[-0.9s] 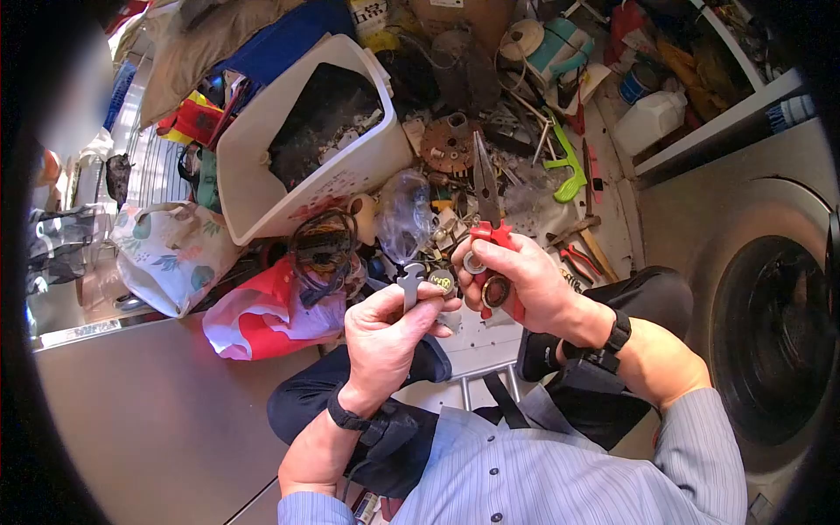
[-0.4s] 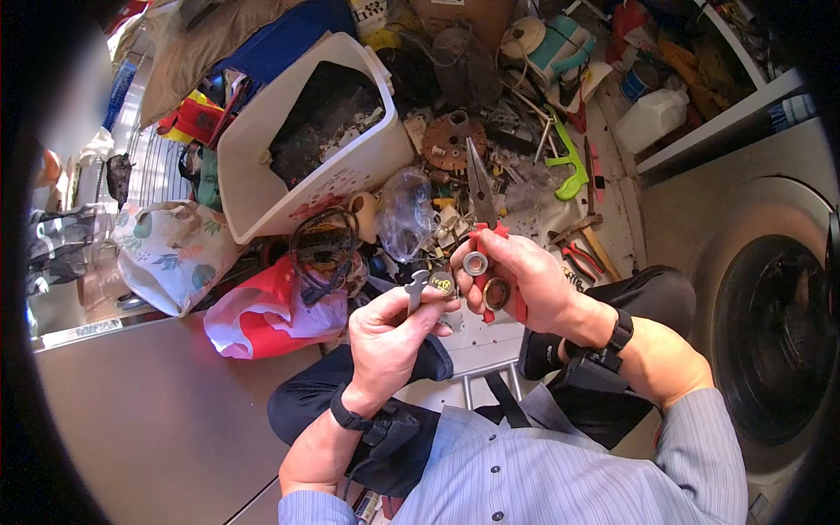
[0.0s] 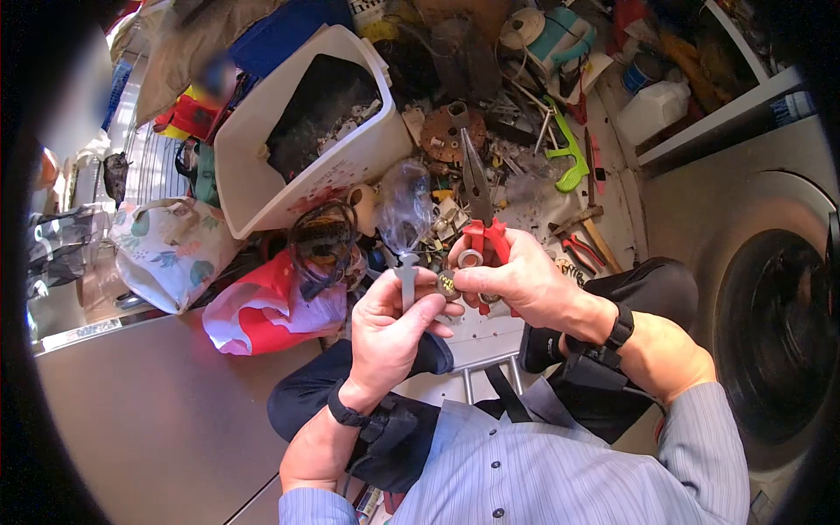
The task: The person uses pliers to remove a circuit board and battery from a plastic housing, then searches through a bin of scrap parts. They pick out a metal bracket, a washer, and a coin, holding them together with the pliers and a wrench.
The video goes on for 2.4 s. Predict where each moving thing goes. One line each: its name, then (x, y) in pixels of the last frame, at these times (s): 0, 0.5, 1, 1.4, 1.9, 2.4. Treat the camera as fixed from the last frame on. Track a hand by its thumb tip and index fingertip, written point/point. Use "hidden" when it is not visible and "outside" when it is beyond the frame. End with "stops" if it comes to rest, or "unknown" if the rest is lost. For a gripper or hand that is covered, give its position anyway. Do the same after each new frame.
small flat metal wrench: (407, 280) (403, 274) (415, 293) (389, 272) (392, 268) (406, 271)
small round circuit board with battery: (446, 282) (444, 281) (451, 293) (433, 279) (430, 277) (442, 284)
left hand: (436, 298)/(440, 283) (430, 289)/(438, 279) (438, 303)/(446, 287) (421, 288)/(430, 277) (414, 282)/(421, 276) (422, 281)/(440, 286)
right hand: (456, 280)/(455, 267) (456, 275)/(457, 272) (459, 274)/(458, 272) (484, 251)/(452, 257) (478, 235)/(450, 260) (456, 280)/(455, 272)

